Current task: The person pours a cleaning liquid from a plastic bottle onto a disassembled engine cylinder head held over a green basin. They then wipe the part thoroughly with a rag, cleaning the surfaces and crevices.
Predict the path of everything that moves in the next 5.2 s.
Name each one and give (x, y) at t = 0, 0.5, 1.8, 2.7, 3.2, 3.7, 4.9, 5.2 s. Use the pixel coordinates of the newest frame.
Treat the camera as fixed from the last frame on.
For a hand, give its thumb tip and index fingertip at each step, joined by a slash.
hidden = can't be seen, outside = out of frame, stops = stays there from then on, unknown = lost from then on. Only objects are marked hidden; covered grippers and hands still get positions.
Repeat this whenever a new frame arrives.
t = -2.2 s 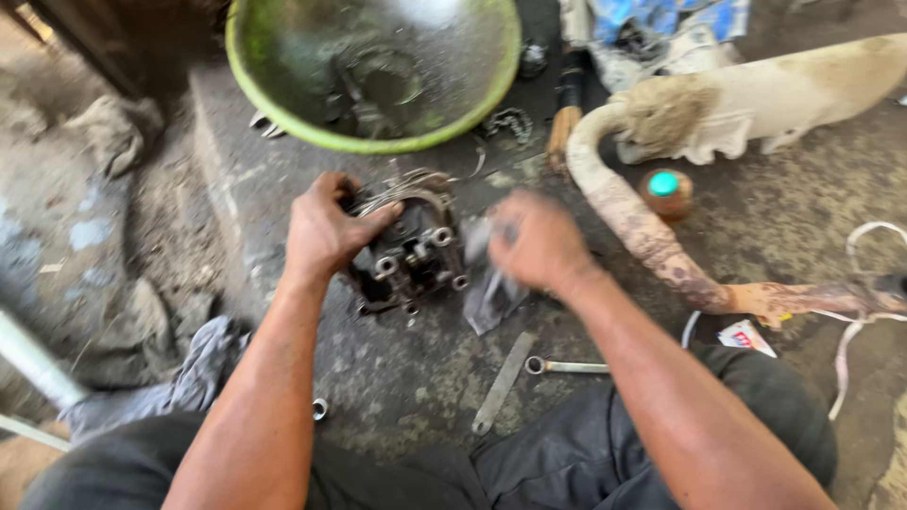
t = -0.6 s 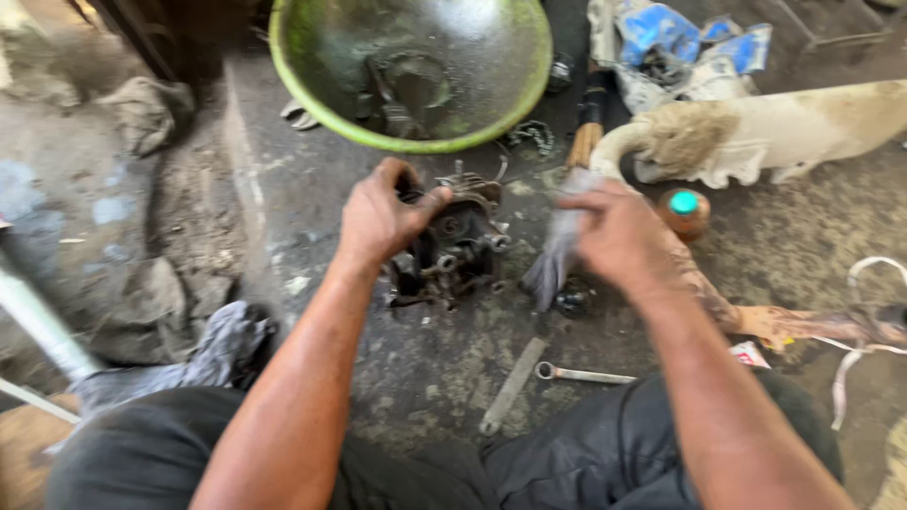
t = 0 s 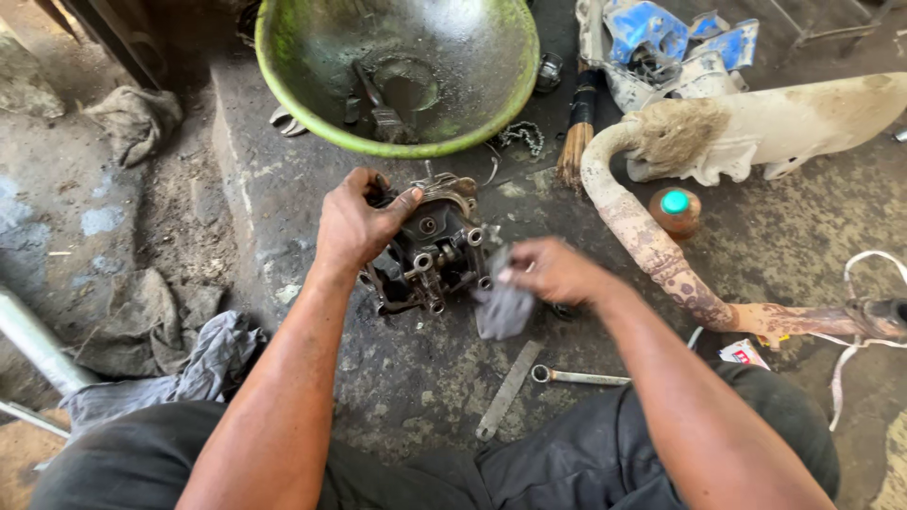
metal engine cylinder head: (425, 248) (405, 243) (479, 224) (480, 221) (474, 221) (428, 205) (442, 210) (434, 213)
small grey wiping rag: (505, 300) (485, 287) (547, 189) (560, 212) (534, 240) (483, 210) (501, 235) (530, 183)
left hand: (421, 195)/(383, 194) (403, 206)/(357, 186) (467, 214)/(442, 167) (462, 199)/(435, 171) (451, 192)/(431, 171) (375, 181)/(376, 166) (475, 238)/(418, 136) (439, 230)/(387, 136)
right hand: (498, 277)/(491, 272) (497, 306)/(482, 297) (556, 191)/(546, 197) (590, 187)/(576, 198) (530, 236)/(526, 224) (486, 222)/(473, 191) (495, 225)/(481, 207) (541, 197)/(520, 176)

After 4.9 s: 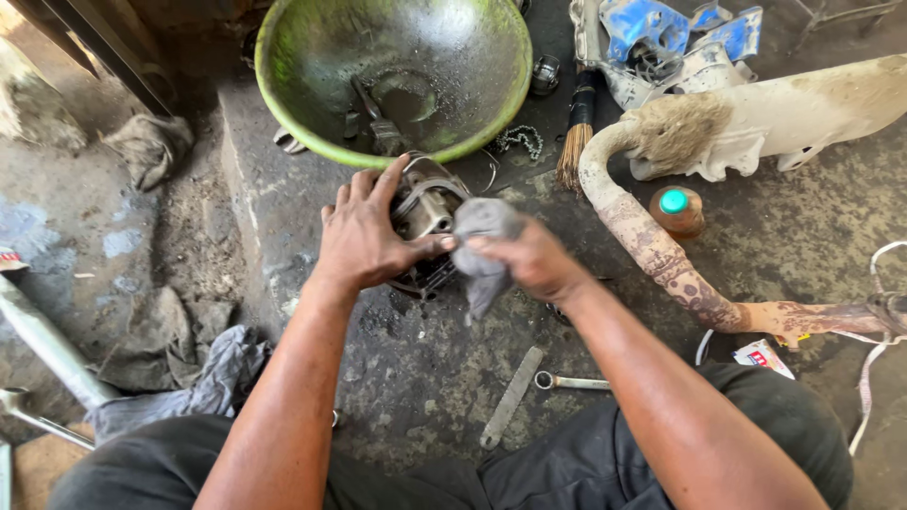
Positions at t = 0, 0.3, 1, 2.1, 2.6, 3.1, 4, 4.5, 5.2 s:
metal engine cylinder head: (425, 227) (418, 230) (425, 235) (404, 237) (423, 240) (410, 228) (400, 232) (397, 225) (406, 217)
small grey wiping rag: (485, 248) (511, 195) (517, 283) (467, 207) (490, 278) (453, 192) (467, 228) (445, 201) (428, 302)
left hand: (458, 253)/(398, 154) (422, 247)/(368, 156) (430, 265)/(391, 161) (406, 267)/(385, 167) (418, 275)/(428, 175) (403, 255)/(388, 160) (389, 252)/(369, 164) (395, 233)/(363, 154) (401, 212)/(348, 146)
right hand: (478, 239)/(464, 221) (521, 209)/(500, 189) (508, 219)/(513, 208) (475, 239)/(476, 182) (470, 245)/(469, 194) (439, 240)/(439, 179) (473, 227)/(459, 211) (466, 255)/(451, 217) (422, 316)/(451, 296)

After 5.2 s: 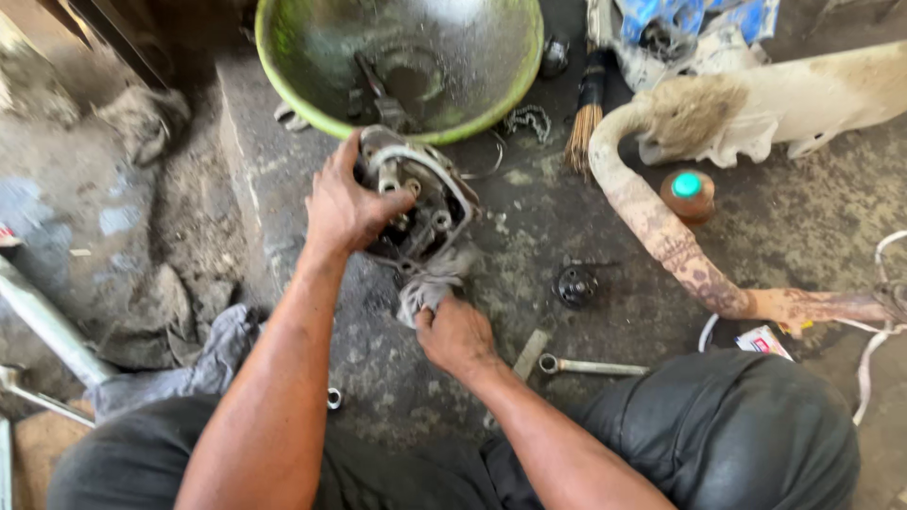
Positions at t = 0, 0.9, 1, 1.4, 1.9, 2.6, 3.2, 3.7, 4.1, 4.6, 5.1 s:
small grey wiping rag: (432, 288) (489, 264) (498, 262) (487, 272) (465, 261) (495, 251) (504, 259) (496, 250) (493, 249) (507, 251) (468, 277)
left hand: (409, 196)/(356, 127) (424, 197)/(353, 133) (425, 195)/(356, 131) (421, 184)/(346, 133) (416, 184)/(341, 133) (423, 192)/(347, 134) (424, 201)/(353, 138) (424, 202)/(355, 136) (417, 192)/(344, 135) (425, 197)/(355, 136) (429, 197)/(360, 135)
right hand: (426, 301)/(455, 283) (513, 240)/(509, 232) (538, 229)/(565, 207) (504, 317)/(513, 266) (453, 257)/(453, 247) (442, 323)/(457, 317) (445, 302)/(468, 287) (428, 332)/(449, 307) (420, 318)/(440, 310) (450, 292)/(455, 257) (484, 267)/(474, 240)

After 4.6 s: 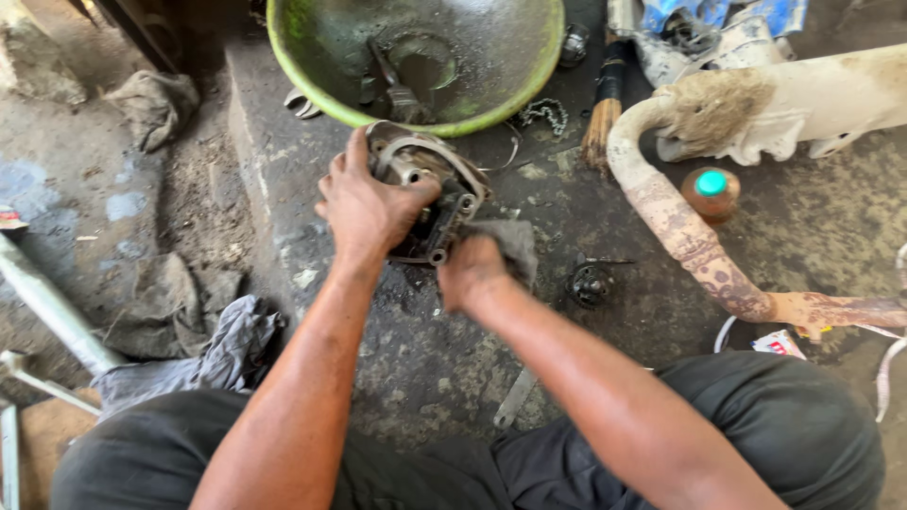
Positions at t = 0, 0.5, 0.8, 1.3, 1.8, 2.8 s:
metal engine cylinder head: (429, 194) (425, 191) (423, 195) (416, 195) stops
small grey wiping rag: (510, 245) (471, 272) (506, 233) (505, 237) (484, 261) (492, 260)
left hand: (428, 190)/(355, 127) (433, 191)/(361, 126) (431, 193)/(359, 129) (427, 198)/(355, 127) (414, 182)/(338, 127) (410, 182)/(341, 126)
right hand: (452, 287)/(458, 251) (487, 263)/(477, 235) (474, 281)/(476, 267) (455, 260)/(457, 249) (513, 261)/(501, 246) (525, 280)/(526, 248)

